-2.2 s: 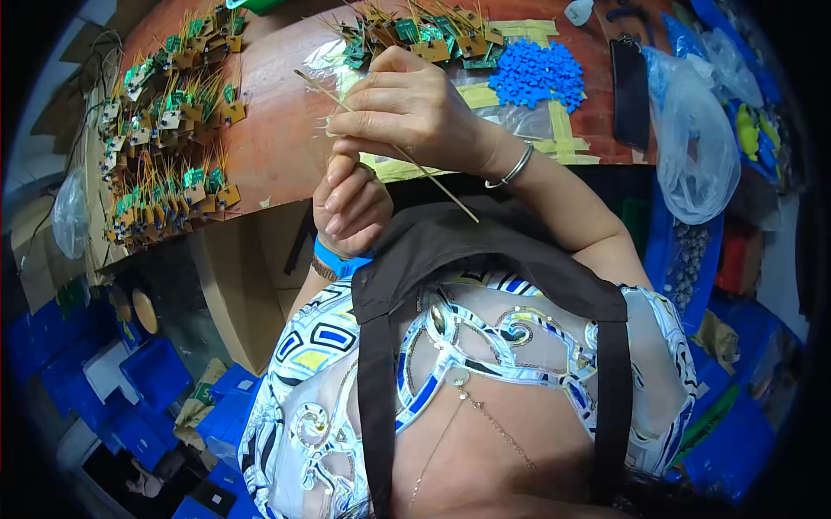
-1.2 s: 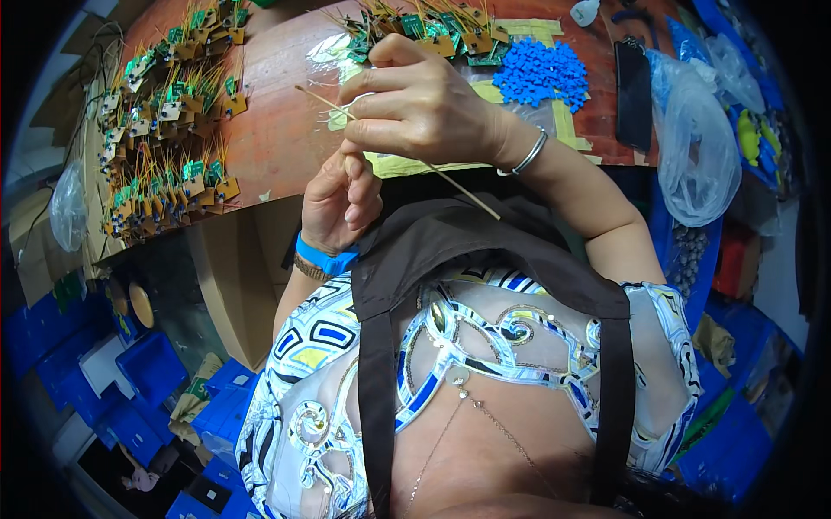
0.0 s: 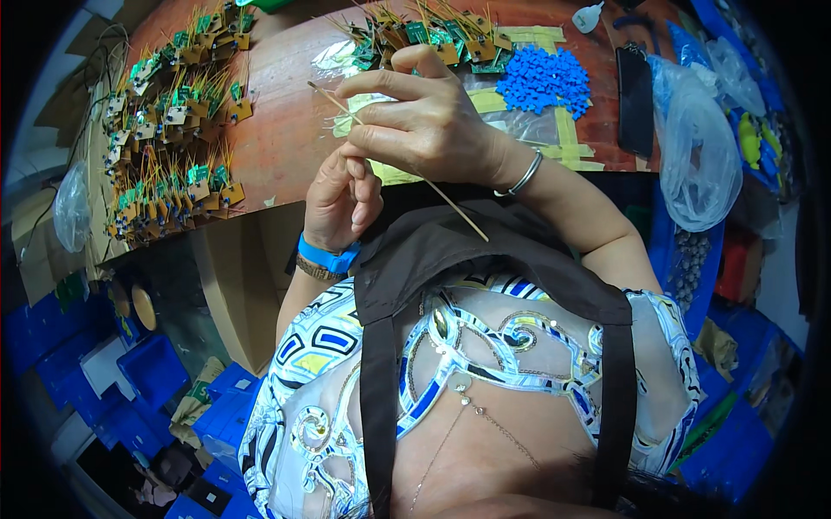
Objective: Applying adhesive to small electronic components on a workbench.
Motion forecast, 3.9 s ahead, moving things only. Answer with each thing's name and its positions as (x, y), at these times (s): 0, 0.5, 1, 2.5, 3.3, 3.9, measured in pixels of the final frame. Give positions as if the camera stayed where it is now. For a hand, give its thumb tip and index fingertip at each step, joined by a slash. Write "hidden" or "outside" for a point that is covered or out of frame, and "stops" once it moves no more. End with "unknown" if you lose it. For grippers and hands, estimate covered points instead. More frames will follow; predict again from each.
thin wooden stick: (399, 161) (393, 157) (400, 165) (532, 134) (515, 150) (504, 141)
brown and green wired circuit board: hidden hidden hidden (355, 47) (307, 110) (381, 120)
left hand: (336, 156)/(353, 170) (331, 162)/(348, 175) (340, 179)/(373, 179) (365, 64)/(361, 47) (303, 113)/(294, 97) (373, 126)/(365, 104)
right hand: (359, 151)/(369, 139) (363, 159)/(364, 143) (379, 163)/(377, 156) (499, 104)/(487, 95) (481, 116)/(465, 133) (494, 107)/(448, 124)

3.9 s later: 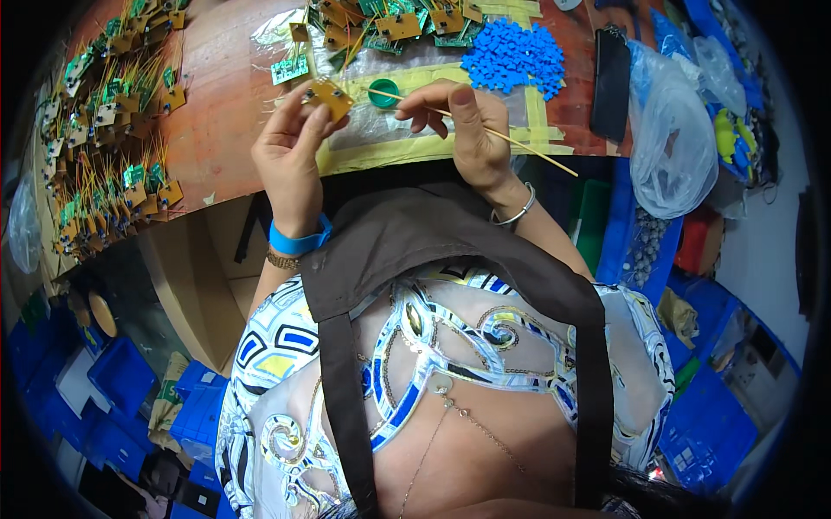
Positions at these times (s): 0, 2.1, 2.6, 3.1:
thin wooden stick: (473, 127) (491, 118) (469, 107) (414, 131)
brown and green wired circuit board: (327, 100) hidden (350, 100) (365, 110)
right hand: (464, 89)/(407, 105) (474, 88)/(470, 80) (453, 81)/(455, 71) (380, 108)/(376, 88)

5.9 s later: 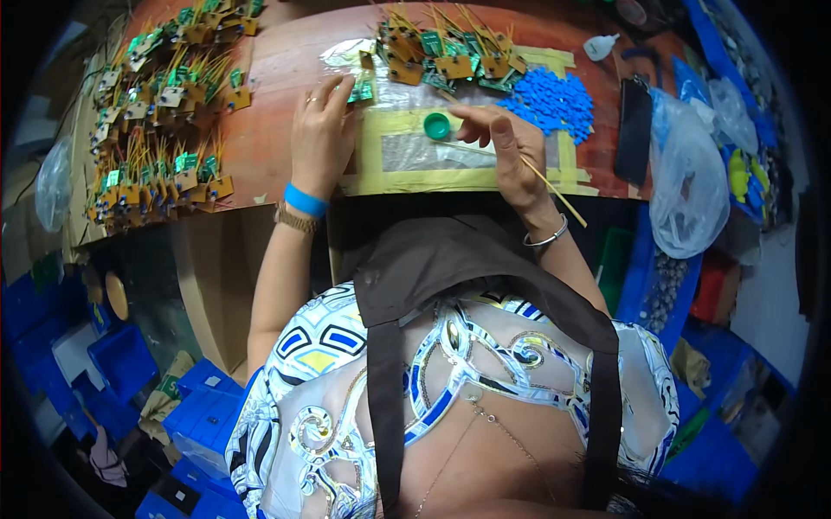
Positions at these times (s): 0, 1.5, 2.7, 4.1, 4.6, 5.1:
thin wooden stick: (522, 157) (494, 166) (456, 158) (469, 160) (471, 163) (452, 163)
brown and green wired circuit board: (366, 61) (418, 130) (427, 129) (431, 136) (432, 139) (417, 146)
left hand: (353, 107)/(350, 79) (408, 139)/(402, 116) (428, 142)/(423, 115) (429, 142)/(428, 119) (428, 145)/(430, 123) (398, 134)/(409, 128)
right hand: (497, 115)/(456, 112) (459, 143)/(441, 146) (441, 138)/(441, 125) (444, 133)/(446, 123) (443, 136)/(445, 124) (424, 138)/(425, 125)

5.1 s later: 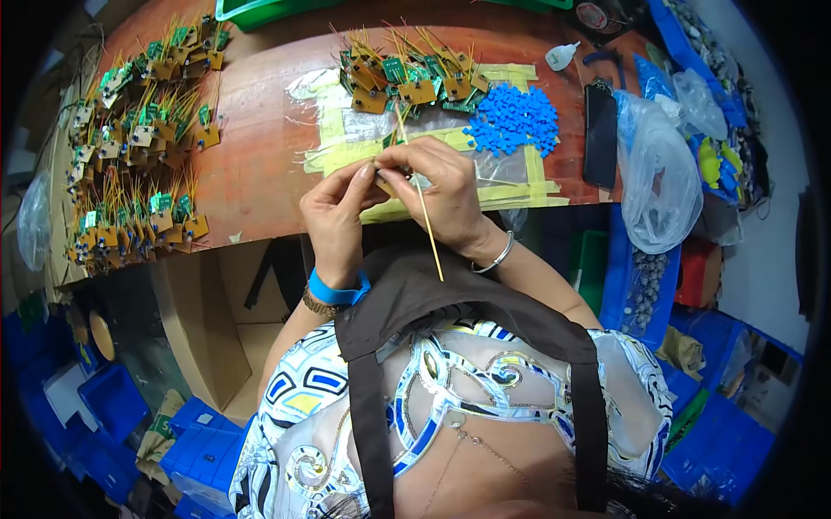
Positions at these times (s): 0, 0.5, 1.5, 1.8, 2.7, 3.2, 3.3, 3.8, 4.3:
thin wooden stick: (419, 192) (468, 94) (474, 181) (480, 178) (517, 174) (481, 161) (478, 177) (440, 184) (443, 186)
brown and green wired circuit board: (383, 179) (245, 201) stops
brown and green wired circuit board: hidden hidden (347, 141) (388, 147) (382, 146) (393, 151) (396, 155) (398, 161) (403, 164)
small blue plastic cap: hidden hidden hidden hidden (469, 128) (452, 129) (423, 145) (399, 151) (398, 152)
left hand: (365, 167)/(374, 159) (240, 188)/(228, 177) (336, 140)/(332, 126) (381, 157)/(374, 134) (377, 158)/(369, 134) (386, 160)/(380, 139) (388, 161)/(384, 140) (394, 163)/(393, 144) (398, 165)/(399, 144)
right hand: (390, 169)/(390, 156) (463, 81)/(467, 60) (446, 154)/(429, 165) (476, 146)/(423, 162) (486, 135)/(474, 129) (460, 135)/(463, 125) (438, 145)/(443, 133) (409, 153)/(409, 138) (411, 156)/(414, 143)

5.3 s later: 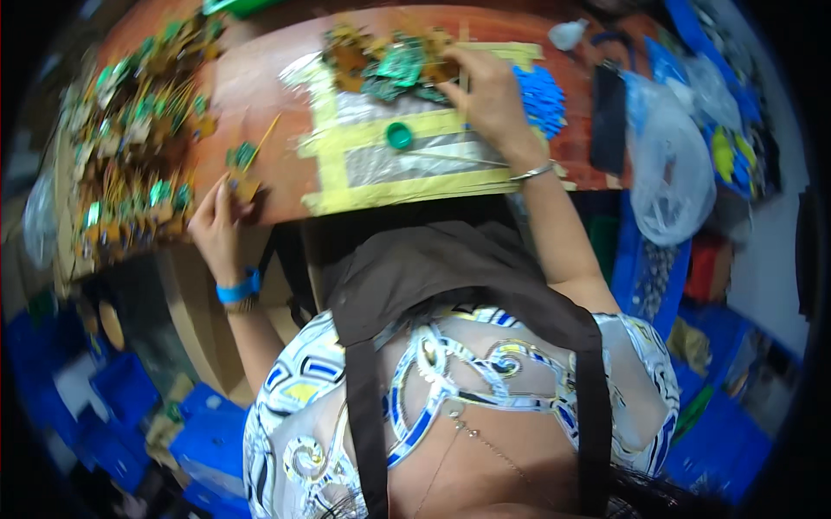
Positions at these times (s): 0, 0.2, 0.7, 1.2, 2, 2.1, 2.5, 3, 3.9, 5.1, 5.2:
thin wooden stick: (464, 88) (469, 75) (456, 92) (490, 166) (486, 159) (476, 162) (467, 168) (516, 147) (446, 167) (394, 185) (376, 189)
brown and green wired circuit board: (245, 189) (253, 171) (246, 181) stops
brown and green wired circuit board: hidden (451, 70) (394, 70) (346, 125) (369, 138) (376, 139) (386, 141) (380, 141) (400, 151) (342, 169) (304, 173)
small blue plastic cap: hidden hidden hidden hidden hidden hidden hidden (482, 105) (400, 139) hidden hidden
left hand: (226, 184)/(232, 172) (234, 176)/(238, 162) (344, 109)/(338, 88) (335, 120)/(330, 100) (367, 153)/(355, 120) (372, 154)/(363, 121) (382, 156)/(374, 122) (378, 157)/(370, 123) (399, 159)/(396, 128) (329, 162)/(338, 144) (295, 171)/(299, 153)
right hand: (447, 83)/(451, 54) (453, 78)/(453, 54) (406, 68)/(415, 50) (469, 129)/(425, 134) (473, 124)/(427, 145) (474, 125)/(417, 150) (443, 140)/(410, 151) (496, 108)/(492, 101) (413, 143)/(415, 130) (348, 159)/(343, 150) (320, 162)/(314, 152)

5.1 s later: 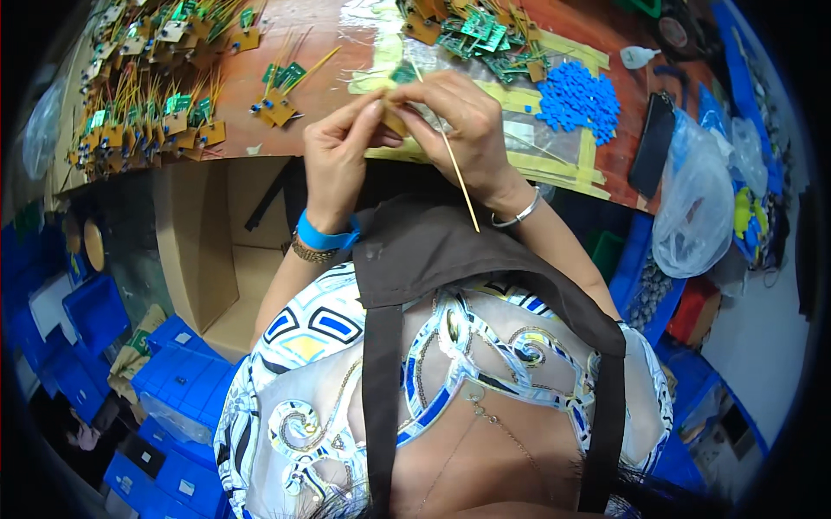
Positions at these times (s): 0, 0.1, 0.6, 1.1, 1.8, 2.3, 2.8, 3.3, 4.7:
thin wooden stick: (448, 145) (428, 146) (311, 121) (315, 107) (339, 144) (350, 138) (345, 155) (363, 134) (593, 140)
brown and green wired circuit board: (392, 117) (348, 112) (277, 109) (279, 113) (284, 120) (291, 114) (290, 119) (311, 113) (431, 23)
small blue plastic cap: hidden hidden (269, 104) (266, 105) (276, 115) (285, 124) (282, 128) (301, 121) (326, 114)
left hand: (379, 106)/(390, 91) (337, 108)/(343, 91) (270, 112)/(261, 90) (267, 110)/(266, 92) (281, 127)/(276, 107) (296, 129)/(280, 103) (292, 127)/(286, 104) (311, 129)/(298, 97) (437, 28)/(433, 7)
right hand: (404, 107)/(404, 96) (373, 103)/(370, 90) (289, 109)/(284, 100) (281, 100)/(277, 92) (303, 116)/(287, 108) (310, 115)/(298, 104) (308, 127)/(297, 115) (323, 113)/(315, 91) (564, 62)/(558, 44)

